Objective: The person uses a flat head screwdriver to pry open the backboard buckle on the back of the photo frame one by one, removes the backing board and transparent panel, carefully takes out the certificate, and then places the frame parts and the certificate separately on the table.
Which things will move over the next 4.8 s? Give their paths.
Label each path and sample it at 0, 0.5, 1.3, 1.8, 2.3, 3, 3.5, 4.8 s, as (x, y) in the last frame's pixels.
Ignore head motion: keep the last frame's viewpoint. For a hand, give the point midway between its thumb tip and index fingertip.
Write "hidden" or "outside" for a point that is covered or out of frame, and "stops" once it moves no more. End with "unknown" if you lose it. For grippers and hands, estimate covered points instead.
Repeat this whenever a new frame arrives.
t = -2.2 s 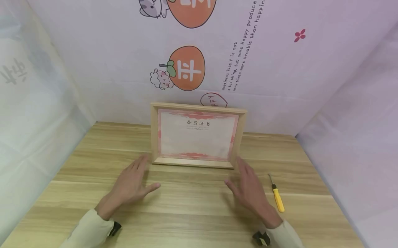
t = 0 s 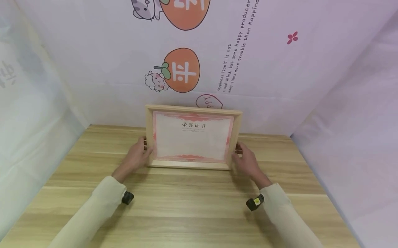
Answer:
wooden photo frame: (193, 138) (193, 139) (192, 144) (191, 148) (192, 149) (191, 152) (192, 154) (190, 172)
left hand: (154, 141) (155, 140) (151, 148) (149, 153) (143, 149) (143, 154) (141, 154) (143, 162)
right hand: (237, 147) (237, 146) (239, 154) (239, 158) (244, 152) (246, 152) (244, 155) (242, 168)

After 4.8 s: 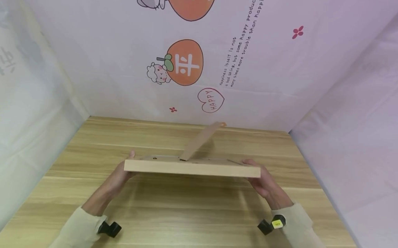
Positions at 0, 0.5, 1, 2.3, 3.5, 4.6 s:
wooden photo frame: (192, 166) (188, 180) (185, 182) stops
left hand: (145, 156) (147, 161) (147, 165) (146, 168) stops
right hand: (243, 162) (238, 170) (234, 174) (230, 175) (227, 156) (223, 168)

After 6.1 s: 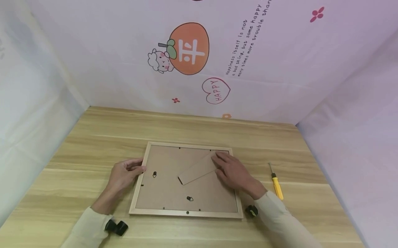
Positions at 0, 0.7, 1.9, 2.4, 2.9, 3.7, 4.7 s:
yellow-handled flat head screwdriver: (275, 181) (275, 181) (275, 182) (273, 176) (246, 163) (182, 179) (169, 187)
right hand: (218, 163) (267, 158) (278, 182) (277, 178) (251, 165) (188, 181) (174, 188)

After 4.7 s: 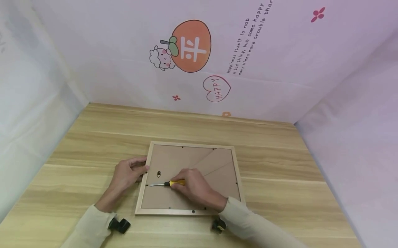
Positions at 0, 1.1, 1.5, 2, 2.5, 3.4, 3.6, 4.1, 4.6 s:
yellow-handled flat head screwdriver: (170, 183) (167, 184) (168, 183) (169, 183) (172, 182) (174, 178) (173, 176) (164, 175) (157, 173)
right hand: (175, 184) (171, 186) (176, 185) (181, 184) (182, 182) (185, 178) (183, 175) (169, 175) (156, 174)

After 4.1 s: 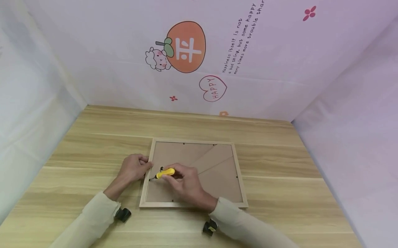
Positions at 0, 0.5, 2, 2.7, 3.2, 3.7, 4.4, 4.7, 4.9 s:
yellow-handled flat head screwdriver: (161, 174) (153, 172) (181, 167) (187, 177) (192, 176) (192, 174) stops
left hand: (154, 163) (154, 163) (154, 164) (162, 139) (177, 141) (175, 142) (170, 144) (166, 145) (164, 147)
right hand: (166, 174) (153, 174) (188, 168) (196, 180) (202, 179) stops

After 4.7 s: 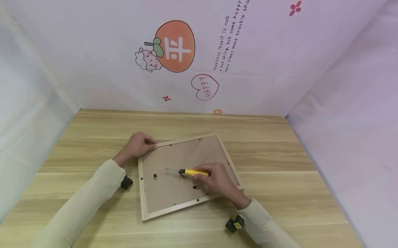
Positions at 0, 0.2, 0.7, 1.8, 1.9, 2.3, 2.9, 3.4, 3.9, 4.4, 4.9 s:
wooden photo frame: (187, 172) (187, 172) (186, 169) (183, 160) (183, 160) (183, 156) stops
yellow-handled flat head screwdriver: (187, 172) (187, 171) (187, 170) (187, 168) (187, 168) (187, 168) (186, 168) (186, 168) (186, 165) (181, 162) (179, 159)
left hand: (161, 145) (158, 147) (154, 151) (148, 164) (148, 165) (149, 169) (151, 173) (152, 175) (153, 176) (153, 169) (155, 156)
right hand: (197, 175) (197, 175) (197, 174) (197, 172) (197, 172) (197, 171) (197, 171) (196, 171) (196, 169) (191, 164) (189, 160)

